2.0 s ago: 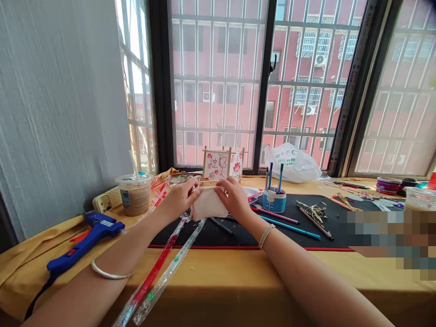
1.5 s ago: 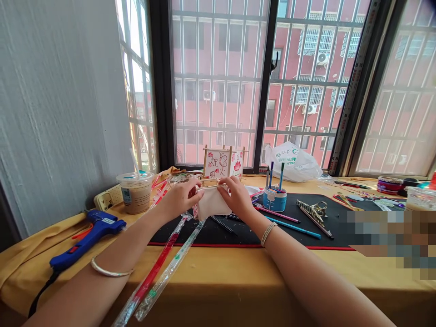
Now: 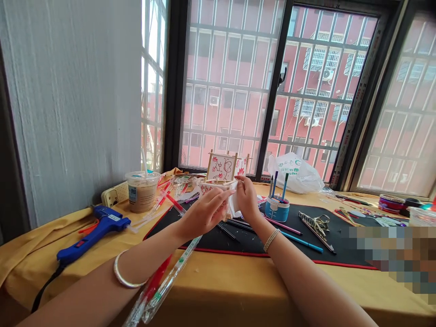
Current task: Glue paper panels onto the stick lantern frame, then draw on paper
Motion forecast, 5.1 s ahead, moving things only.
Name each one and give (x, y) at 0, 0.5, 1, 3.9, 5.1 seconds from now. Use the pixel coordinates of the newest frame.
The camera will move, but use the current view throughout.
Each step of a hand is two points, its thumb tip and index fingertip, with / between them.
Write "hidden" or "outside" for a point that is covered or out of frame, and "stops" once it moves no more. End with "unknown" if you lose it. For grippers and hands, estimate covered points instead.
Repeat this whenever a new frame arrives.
stick lantern frame with cartoon paper panels: (219, 198) (206, 215) (202, 214) (239, 191) (232, 189)
left hand: (225, 206)/(237, 190) (223, 196)/(235, 193) (220, 192)/(222, 191) (202, 179)/(206, 187) (202, 184)/(211, 186)
right hand: (240, 182)/(235, 178) (230, 186)/(225, 183) (233, 183)/(230, 182) (230, 180)/(226, 186) (222, 190)/(217, 193)

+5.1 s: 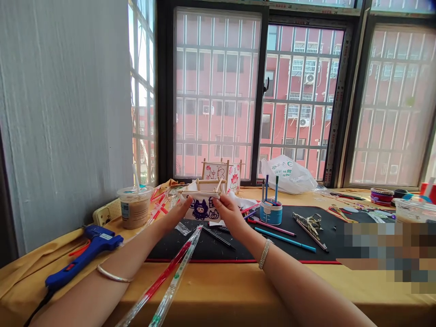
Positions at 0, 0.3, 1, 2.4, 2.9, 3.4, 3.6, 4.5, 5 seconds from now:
stick lantern frame with cartoon paper panels: (203, 202) (204, 203) (203, 212) (180, 217) stops
blank white paper sheet: (240, 202) (240, 202) (240, 202) (249, 208) (233, 219) (216, 220) (217, 220) (213, 209) (210, 219)
right hand: (213, 199)/(208, 203) (206, 204)/(204, 206) (219, 207)/(223, 211) (259, 172)/(258, 178) (228, 182)/(228, 188) (216, 201)/(216, 198) (217, 201)/(220, 205) (230, 198)/(227, 199) (210, 207)/(214, 199)

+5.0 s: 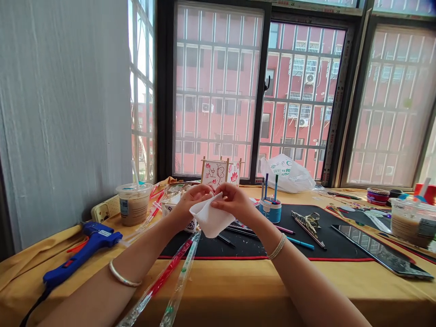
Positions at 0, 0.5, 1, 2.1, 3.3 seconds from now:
blank white paper sheet: (212, 216) (209, 222) (221, 201) (220, 204) (221, 205)
left hand: (214, 197)/(210, 197) (215, 192)/(210, 191) (213, 193)/(208, 191) (213, 189)/(207, 185) (222, 197)/(212, 185)
right hand: (211, 204)/(215, 197) (208, 205)/(213, 197) (221, 189)/(226, 188) (227, 183)/(226, 185) (224, 187)/(227, 186)

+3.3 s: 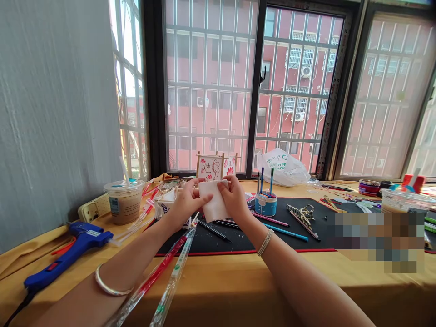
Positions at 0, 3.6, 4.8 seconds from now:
stick lantern frame with cartoon paper panels: (173, 210) (173, 210) (186, 207)
left hand: (215, 193)/(206, 181) (219, 200)/(211, 204) (207, 194)/(202, 182)

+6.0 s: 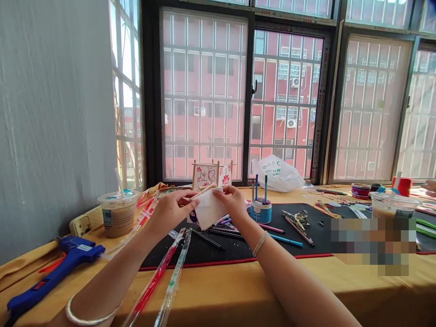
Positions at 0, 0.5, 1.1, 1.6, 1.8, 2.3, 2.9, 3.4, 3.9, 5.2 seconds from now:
blank white paper sheet: (209, 208) (207, 210) (208, 210) (208, 208) (208, 209) (203, 198) (202, 198) (203, 198) (204, 200) (209, 208)
left hand: (200, 200)/(199, 194) (200, 201)/(196, 201) (200, 201)/(201, 193) (197, 201)/(207, 196) (199, 201)/(206, 194) (193, 196)/(197, 187) (190, 195)/(194, 186) (191, 196)/(195, 187) (196, 201)/(197, 188) (204, 208)/(207, 195)
right hand: (215, 190)/(220, 195) (212, 191)/(217, 184) (213, 191)/(215, 189) (215, 190)/(214, 187) (216, 191)/(214, 189) (213, 196)/(219, 193) (213, 198)/(216, 197) (217, 198)/(215, 200) (219, 200)/(219, 200) (220, 192)/(218, 189)

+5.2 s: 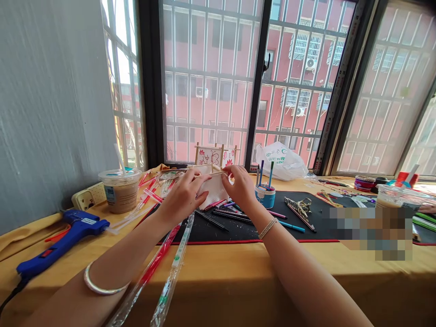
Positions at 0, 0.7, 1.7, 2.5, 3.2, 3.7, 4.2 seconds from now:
stick lantern frame with cartoon paper panels: (210, 187) (209, 189) (206, 185) (209, 190) (211, 190) (198, 172) (187, 177)
blank white paper sheet: (213, 190) (210, 191) (223, 186) hidden hidden hidden hidden
left hand: (208, 189)/(211, 177) (199, 180)/(205, 172) (184, 163)/(181, 155) (187, 174)/(200, 168) (202, 191)/(201, 173) (193, 188)/(190, 170) (185, 176)/(175, 168)
right hand: (225, 175)/(222, 172) (221, 176)/(220, 175) (226, 171)/(225, 171) (225, 173)/(225, 172) (226, 170)/(223, 163) (231, 171)/(232, 169) (226, 177)/(227, 172)

